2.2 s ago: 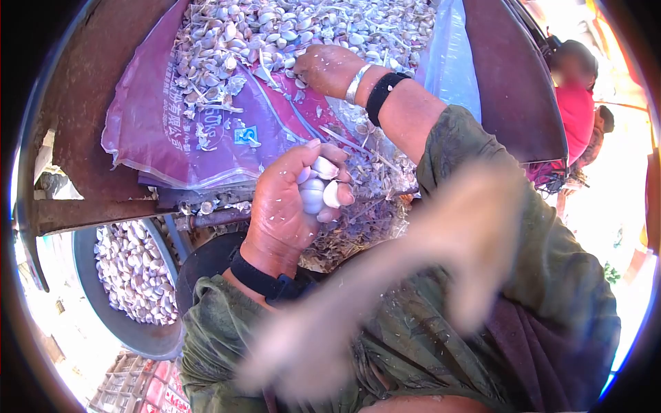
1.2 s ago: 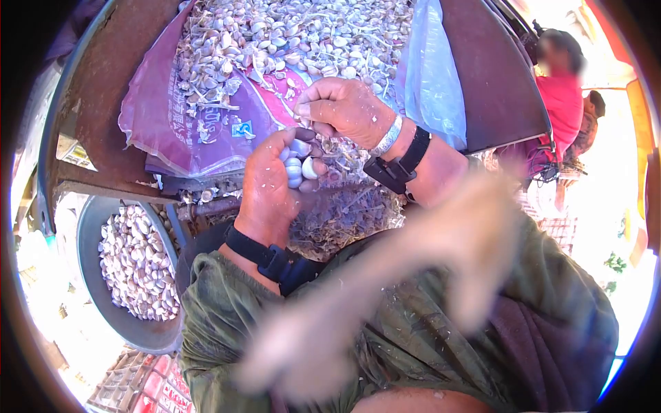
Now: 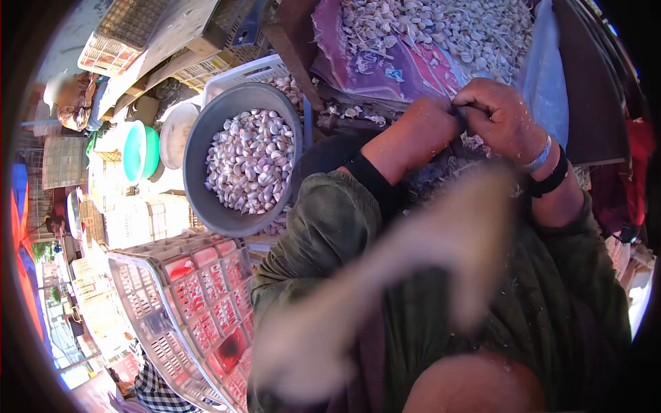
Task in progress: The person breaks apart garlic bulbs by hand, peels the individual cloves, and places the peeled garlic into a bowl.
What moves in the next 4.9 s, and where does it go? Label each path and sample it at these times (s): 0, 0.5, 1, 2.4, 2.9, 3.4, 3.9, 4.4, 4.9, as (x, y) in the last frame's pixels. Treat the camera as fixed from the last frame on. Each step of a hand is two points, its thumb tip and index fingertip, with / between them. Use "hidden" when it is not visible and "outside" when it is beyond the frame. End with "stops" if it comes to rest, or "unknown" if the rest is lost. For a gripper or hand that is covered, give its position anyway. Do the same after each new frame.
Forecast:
garlic clove: hidden hidden hidden (460, 68) hidden hidden hidden (471, 93) (449, 102)
left hand: (462, 122)/(464, 129) (465, 95)/(469, 106) (450, 87)/(456, 98) (452, 86)/(455, 94) (449, 91)/(453, 96) (452, 90)/(456, 96) (462, 87)/(470, 98) (464, 86)/(469, 98) (444, 85)/(457, 97)
right hand: (469, 107)/(460, 102) (486, 108)/(482, 112) (467, 58)/(462, 55) (466, 73)/(455, 67) (590, 171)/(572, 123) (593, 153)/(564, 104) (564, 113)/(525, 72) (472, 104)/(469, 90) (470, 86)/(472, 75)

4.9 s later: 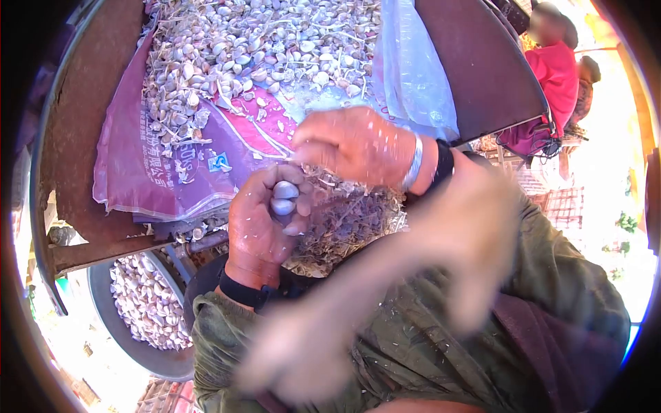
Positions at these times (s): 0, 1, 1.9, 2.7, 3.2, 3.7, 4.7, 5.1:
garlic clove: hidden (309, 115) hidden (275, 189) (284, 191) (283, 238) hidden hidden
garlic clove: hidden hidden hidden (281, 91) (294, 172) (295, 209) hidden hidden
left hand: (271, 169)/(294, 176) (288, 167)/(298, 176) (270, 160)/(299, 163) (255, 162)/(276, 161) (278, 164)/(291, 168) (271, 201)/(296, 207) (113, 308)/(124, 286) (296, 178)/(307, 182)
right hand: (303, 160)/(301, 140) (322, 118)/(306, 112) (350, 254)/(323, 229) (294, 95)/(292, 89) (315, 165)/(308, 163) (320, 201)/(319, 202) (318, 122)/(319, 128) (268, 97)/(272, 88)

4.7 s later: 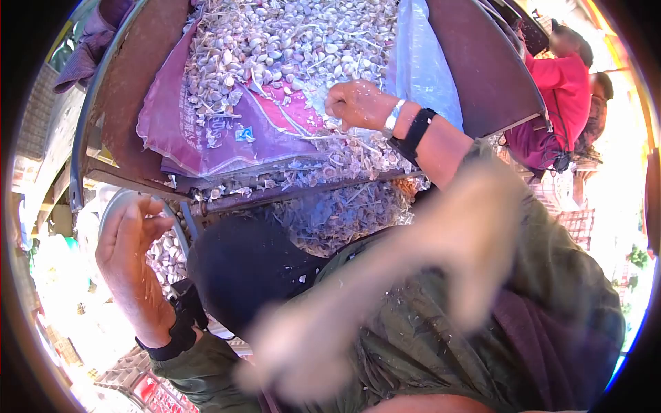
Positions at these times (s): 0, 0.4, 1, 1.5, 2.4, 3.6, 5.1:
garlic clove: hidden hidden (296, 95) (281, 155) hidden hidden hidden
left hand: (129, 208)/(144, 198) (307, 144)/(317, 150) (288, 128)/(302, 134) (273, 125)/(291, 137) (284, 129)/(297, 138) (240, 298)/(322, 304) (287, 144)/(292, 143)
right hand: (333, 108)/(334, 114) (294, 87)/(298, 80) (303, 92)/(290, 94) (292, 71)/(285, 64) (286, 74)/(284, 71) (296, 81)/(295, 79) (299, 136)/(286, 134)

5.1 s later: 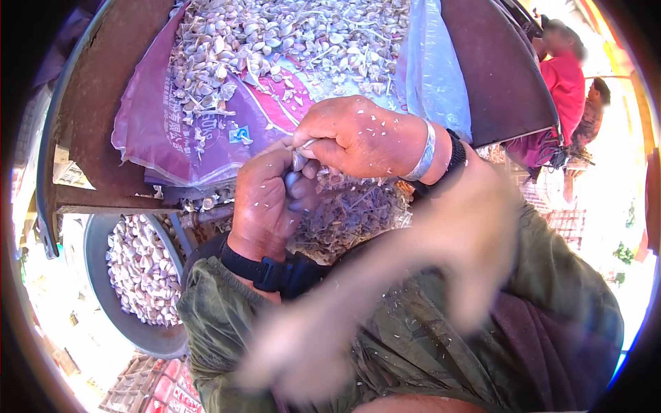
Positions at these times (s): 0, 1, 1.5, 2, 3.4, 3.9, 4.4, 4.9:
handful of garlic cloves: (293, 179) (302, 155) (282, 167) (288, 159) (302, 155) (318, 179) (231, 276) hidden
left hand: (298, 154)/(304, 152) (301, 134)/(314, 122) (260, 127)/(285, 122) (282, 123)/(290, 139) (307, 128)/(309, 125) (336, 146)/(337, 151) (225, 224)/(238, 205) (133, 235)/(151, 207)
right hand: (314, 146)/(299, 142) (310, 125)/(301, 126) (290, 150)/(278, 132) (254, 76)/(251, 60) (311, 91)/(317, 90) (309, 123)/(310, 118) (353, 115)/(350, 113) (329, 98)/(319, 97)

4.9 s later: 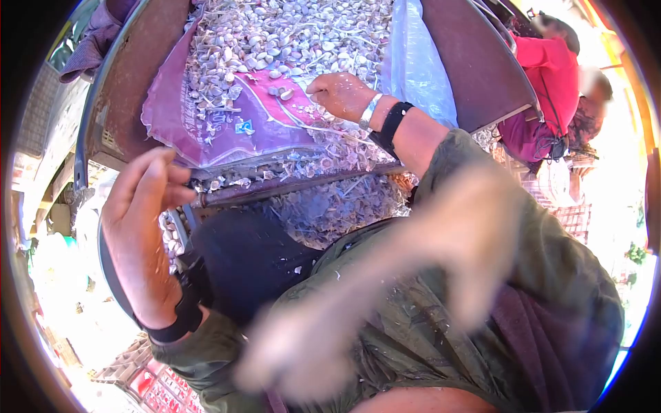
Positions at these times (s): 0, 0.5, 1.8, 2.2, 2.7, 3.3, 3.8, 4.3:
handful of garlic cloves: hidden hidden hidden (259, 165) (288, 144) (283, 145) (283, 147) (289, 150)
garlic clove: hidden hidden hidden hidden hidden hidden (293, 92) (297, 124)
left hand: (154, 161)/(169, 152) (273, 123)/(279, 124) (254, 370)/(292, 380) (254, 129)/(265, 131) (281, 119)/(290, 123) (285, 123)/(296, 126) (281, 120)/(294, 127) (290, 126)/(303, 135)
right hand: (317, 94)/(310, 94) (287, 96)/(285, 93) (283, 95)/(291, 93) (302, 111)/(305, 105) (307, 127)/(303, 121) (302, 70)/(294, 69) (304, 91)/(296, 93) (299, 119)/(295, 122)

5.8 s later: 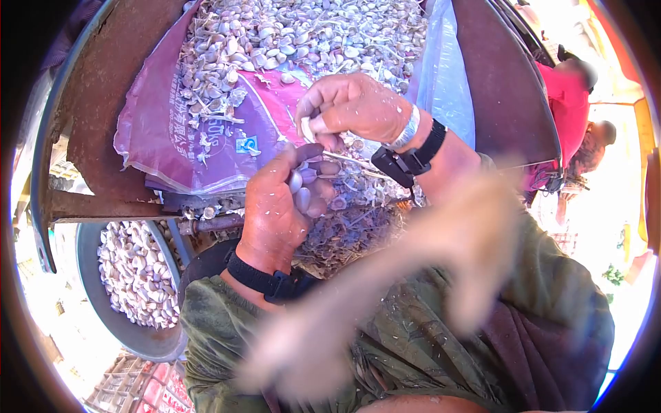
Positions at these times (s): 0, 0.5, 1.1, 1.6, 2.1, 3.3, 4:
handful of garlic cloves: (302, 186) (292, 175) (296, 181) (307, 224) (364, 271) hidden (227, 292)
garlic clove: (307, 129) (303, 153) (306, 160) (325, 189) (381, 240) hidden hidden
garlic clove: (288, 77) (286, 76) (312, 105) (403, 244) hidden (531, 306) hidden
left hand: (293, 147)/(318, 152) (288, 145)/(309, 139) (296, 156)/(308, 151) (311, 188)/(331, 175) (367, 235)/(377, 236) unknown
right hand: (316, 126)/(301, 122) (282, 74)/(283, 70) (321, 102)/(306, 96) (432, 264)/(410, 231) (519, 381)/(524, 380) (537, 317)/(539, 308) (404, 180)/(396, 177)

